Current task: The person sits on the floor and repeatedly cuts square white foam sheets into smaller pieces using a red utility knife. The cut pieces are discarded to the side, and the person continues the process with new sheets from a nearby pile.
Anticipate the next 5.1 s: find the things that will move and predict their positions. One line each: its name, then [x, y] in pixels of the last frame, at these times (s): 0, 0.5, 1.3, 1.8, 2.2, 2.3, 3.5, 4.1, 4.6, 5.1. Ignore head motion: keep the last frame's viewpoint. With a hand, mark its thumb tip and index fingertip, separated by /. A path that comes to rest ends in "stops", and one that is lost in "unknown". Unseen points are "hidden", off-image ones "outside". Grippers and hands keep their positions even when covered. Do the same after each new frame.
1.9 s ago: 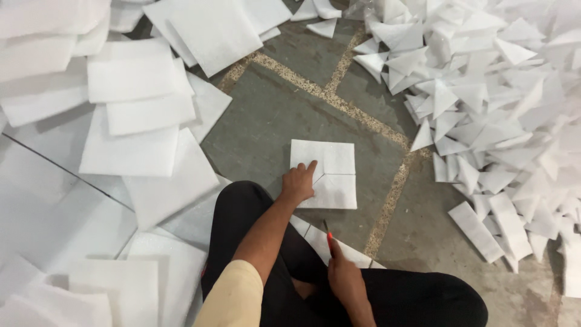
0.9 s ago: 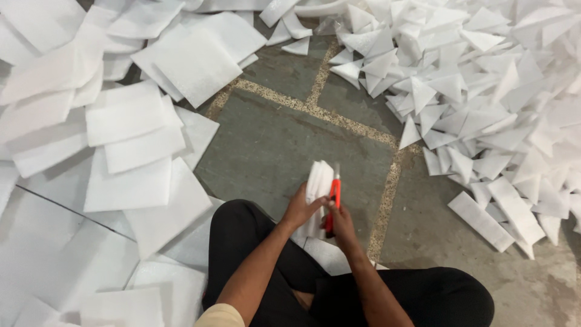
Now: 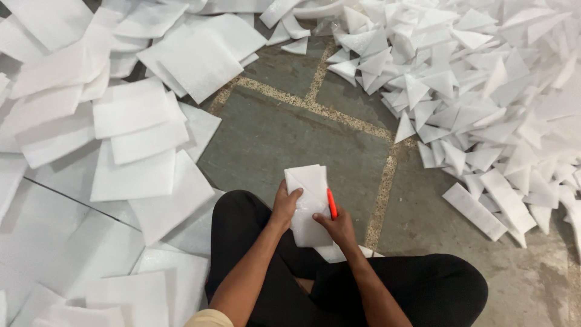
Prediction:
red utility knife: [332, 204] [329, 215] [360, 211] [442, 218] [425, 217] [411, 212] [433, 201] [426, 205] [362, 194] [314, 165]
scored white foam sheet: [309, 205] [313, 235] [335, 236] [429, 158] hidden hidden hidden hidden hidden hidden
square white foam sheet: [172, 200] [172, 200] [172, 200] [172, 200] [172, 200] [172, 200] [366, 210] [352, 219] [303, 178] [311, 177]
left hand: [301, 190]/[300, 179] [317, 219]/[318, 213] [323, 228]/[317, 206] [429, 178]/[440, 145] [379, 161]/[374, 125] [279, 173]/[263, 146] [330, 185]/[333, 165] [317, 178]/[323, 184] [293, 190]/[287, 161] [296, 196]/[296, 163]
right hand: [316, 215]/[321, 213] [315, 229]/[326, 208] [348, 219]/[358, 216] [426, 210]/[423, 209] [410, 213]/[409, 212] [393, 211]/[392, 209] [411, 198]/[410, 202] [411, 198]/[406, 202] [355, 208]/[362, 193] [317, 185]/[317, 163]

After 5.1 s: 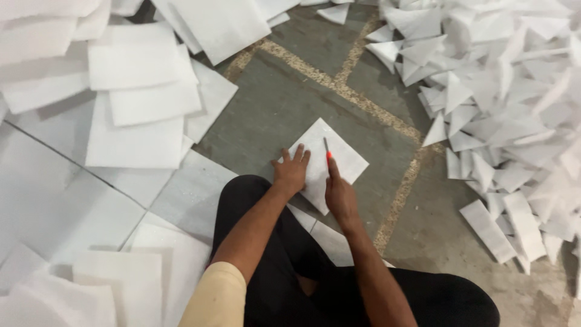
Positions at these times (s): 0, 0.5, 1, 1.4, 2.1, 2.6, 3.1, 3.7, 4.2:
red utility knife: [330, 158] [323, 131] [330, 234] [329, 199] [324, 141] [330, 233] [328, 150] [333, 227] [331, 192]
left hand: [302, 186]/[307, 150] [306, 188]/[308, 150] [305, 190]/[305, 152] [308, 185]/[308, 154] [311, 191]/[309, 151] [315, 190]/[308, 158] [315, 190]/[312, 154] [313, 187]/[312, 155] [313, 184]/[314, 154]
right hand: [328, 180]/[333, 156] [322, 148]/[325, 130] [332, 256]/[333, 231] [330, 222]/[335, 199] [324, 157]/[326, 140] [332, 254]/[335, 229] [327, 170]/[331, 150] [335, 245]/[337, 223] [330, 212]/[336, 190]

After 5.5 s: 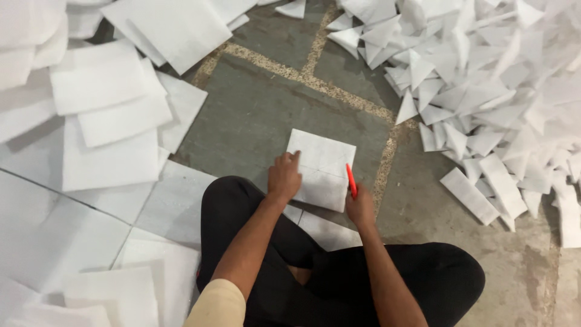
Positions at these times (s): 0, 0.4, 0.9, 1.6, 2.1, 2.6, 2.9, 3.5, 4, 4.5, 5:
red utility knife: [351, 181] [356, 176] [342, 179] [324, 201] [334, 187] [354, 205] [419, 198] [365, 184] [354, 186] [344, 186] [350, 180]
square white foam sheet: [319, 170] [317, 182] [314, 177] [314, 208] [322, 211] [333, 240] [376, 190] hidden hidden hidden hidden
square white foam sheet: [98, 77] [98, 77] [98, 77] [98, 77] [98, 77] [98, 77] [98, 77] [98, 77] [69, 65] [167, 102] [95, 132]
square white foam sheet: [124, 118] [124, 118] [124, 118] [124, 118] [124, 118] [124, 118] [124, 118] [124, 118] [88, 112] [192, 112] [152, 144]
left hand: [298, 175]/[296, 152] [303, 167]/[290, 153] [309, 171]/[306, 158] [311, 186]/[311, 176] [314, 192]/[306, 168] [348, 232]/[347, 205] [386, 188]/[397, 145] [198, 95]/[167, 65] [146, 108]/[126, 79] [224, 153]/[203, 119] [191, 147]/[155, 119]
right hand: [347, 194]/[352, 189] [343, 183]/[342, 185] [327, 184]/[325, 179] [318, 210]/[325, 194] [328, 201]/[336, 190] [352, 213]/[361, 202] [405, 198]/[406, 191] [352, 183]/[353, 180] [343, 188]/[346, 185] [335, 194]/[340, 185] [339, 193]/[343, 180]

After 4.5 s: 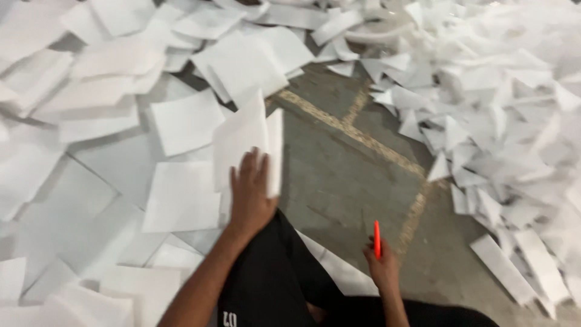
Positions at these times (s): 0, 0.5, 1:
square white foam sheet: [241, 141] [177, 155] [187, 163]
square white foam sheet: [273, 153] [236, 168] [323, 198]
left hand: [276, 189]/[266, 158] [253, 179]/[233, 153] [322, 226]/[323, 193]

